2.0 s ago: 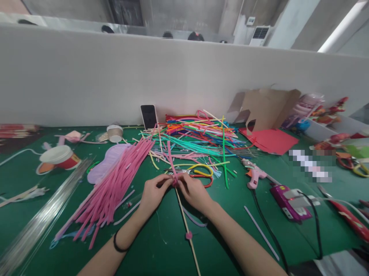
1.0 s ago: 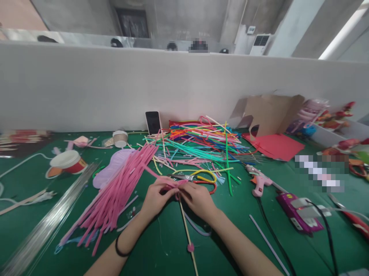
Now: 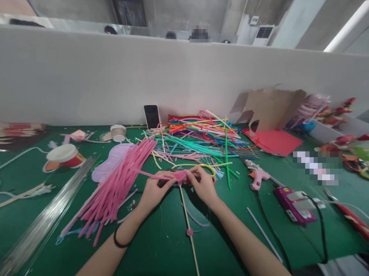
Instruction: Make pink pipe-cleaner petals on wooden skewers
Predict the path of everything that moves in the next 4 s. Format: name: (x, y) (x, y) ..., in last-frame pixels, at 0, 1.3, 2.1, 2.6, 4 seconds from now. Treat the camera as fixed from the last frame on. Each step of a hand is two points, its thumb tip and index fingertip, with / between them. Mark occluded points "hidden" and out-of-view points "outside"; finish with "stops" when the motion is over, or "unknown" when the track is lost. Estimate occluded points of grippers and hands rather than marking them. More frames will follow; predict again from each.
wooden skewer with pink pipe-cleaner petal: (180, 179) (174, 170) (178, 176) (178, 187) (176, 150)
left hand: (175, 180)/(175, 180) (162, 170)/(161, 172) (171, 177)/(169, 170) (161, 171)/(158, 165) unknown
right hand: (188, 173)/(188, 176) (192, 174)/(191, 173) (182, 182)/(182, 178) (183, 183)/(185, 174) (191, 147)/(189, 139)

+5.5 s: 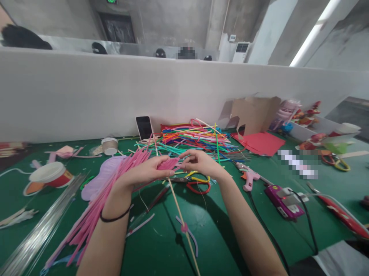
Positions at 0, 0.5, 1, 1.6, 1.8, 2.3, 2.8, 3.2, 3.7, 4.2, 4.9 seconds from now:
wooden skewer with pink pipe-cleaner petal: (168, 166) (170, 167) (171, 167) (171, 176) (171, 175) (173, 173) (171, 171) (174, 169) (176, 169) (176, 171) (175, 174)
left hand: (175, 173)/(175, 167) (177, 172)/(176, 170) (178, 172)/(173, 174) (183, 166)/(182, 175) (184, 166)/(183, 173) (185, 163)/(185, 168) (184, 160)/(182, 166) (188, 157)/(184, 163) (188, 157)/(186, 163) (187, 158)/(186, 163) (188, 163)/(186, 167)
right hand: (181, 167)/(178, 160) (182, 162)/(181, 165) (181, 158)/(180, 164) (179, 159)/(176, 162) (180, 159)/(177, 161) (182, 159)/(179, 157) (183, 159)/(176, 158) (186, 151)/(182, 153) (186, 154)/(184, 156) (184, 156)/(183, 156) (184, 158)/(183, 160)

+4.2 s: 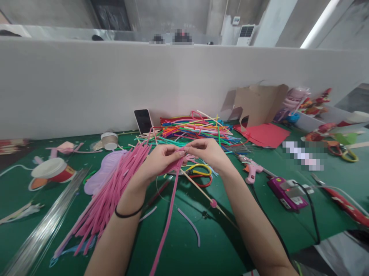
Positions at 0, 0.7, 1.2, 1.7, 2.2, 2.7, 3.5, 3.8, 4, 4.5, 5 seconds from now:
wooden skewer with pink pipe-cleaner petal: (176, 165) (175, 168) (149, 145) (161, 153) (158, 145) (140, 142) (156, 144) (152, 143) (151, 141) (154, 142) (165, 145)
left hand: (188, 152)/(187, 157) (188, 157)/(187, 161) (143, 127)/(147, 134) (164, 145)/(162, 136) (163, 139)/(160, 140) (139, 130)/(140, 137) (161, 135)/(162, 135) (154, 131)/(156, 136) (151, 130)/(153, 138) (152, 131)/(155, 139) (169, 137)/(166, 147)
right hand: (184, 149)/(183, 150) (184, 151)/(184, 153) (176, 149)/(174, 147) (174, 158)/(172, 158) (187, 145)/(181, 143) (176, 153)/(171, 149) (182, 142)/(185, 131) (177, 144)/(191, 132) (174, 147)/(175, 143) (161, 159)/(163, 145) (182, 143)/(179, 143)

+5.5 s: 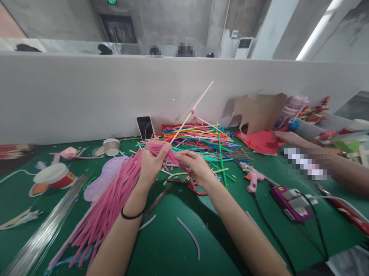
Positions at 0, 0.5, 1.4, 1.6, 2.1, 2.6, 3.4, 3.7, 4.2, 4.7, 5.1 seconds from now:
wooden skewer with pink pipe-cleaner petal: (165, 150) (160, 149) (159, 147) (158, 148) (179, 156) (175, 162) (168, 161) (169, 161) (176, 163) (178, 154) (181, 153)
left hand: (170, 144)/(170, 145) (167, 144)/(163, 146) (166, 143)/(165, 147) (164, 142)/(163, 147) (177, 155)/(180, 148) (182, 161)/(182, 166) (179, 164)/(171, 170) (180, 163)/(173, 170) (178, 158)/(175, 166) (171, 154)/(169, 153) (170, 152)/(167, 158)
right hand: (176, 156)/(176, 156) (175, 156)/(174, 157) (176, 156)/(175, 159) (175, 156)/(174, 159) (191, 146)/(189, 146) (187, 149)/(184, 147) (182, 153)/(182, 151) (182, 154)/(182, 153) (186, 152)/(185, 154) (191, 148)/(190, 149) (194, 146)/(194, 151)

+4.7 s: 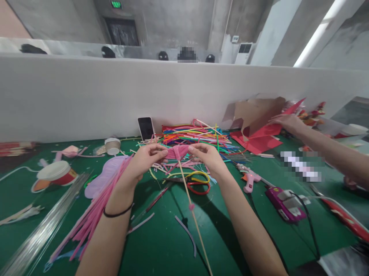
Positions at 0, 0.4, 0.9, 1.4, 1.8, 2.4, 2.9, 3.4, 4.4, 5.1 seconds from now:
wooden skewer with pink pipe-cleaner petal: (177, 153) (180, 152) (182, 156) (182, 156) (180, 159) (182, 161) (182, 161) (182, 161) (182, 162) (182, 159)
left hand: (170, 153)/(168, 153) (170, 151)/(167, 158) (174, 151)/(172, 158) (171, 152)/(169, 155) (172, 152)/(170, 157) (176, 156)/(177, 156) (180, 160)/(179, 165) (181, 160)/(181, 164) (179, 162)/(178, 163) (178, 155)/(175, 154)
right hand: (189, 148)/(189, 149) (192, 146)/(193, 151) (186, 151)/(183, 154) (186, 152)/(182, 150) (183, 155)/(179, 155) (181, 157)/(178, 157) (180, 156)/(180, 158) (180, 155)/(180, 157) (177, 157)/(179, 158) (182, 153)/(180, 152)

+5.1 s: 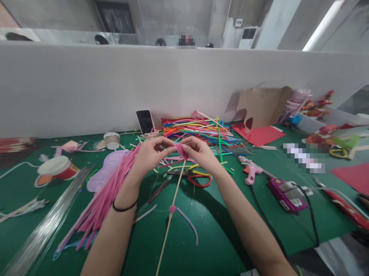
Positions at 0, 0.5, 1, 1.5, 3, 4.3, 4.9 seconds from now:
wooden skewer with pink pipe-cleaner petal: (183, 152) (183, 152) (198, 143) (193, 148) (181, 144) (170, 182) (174, 182)
red and yellow scissors: (195, 176) (195, 176) (195, 176) (195, 176) (195, 176) (203, 164) (199, 168)
left hand: (178, 148)/(175, 147) (173, 150)/(172, 151) (153, 132)/(156, 132) (173, 142)/(175, 145) (175, 144)/(181, 145) (166, 178)/(173, 165) (175, 179)/(179, 172)
right hand: (182, 146)/(180, 145) (182, 148)/(177, 147) (207, 137)/(207, 140) (204, 141)/(208, 146) (185, 142)/(184, 144) (201, 165)/(206, 162) (197, 172)/(201, 168)

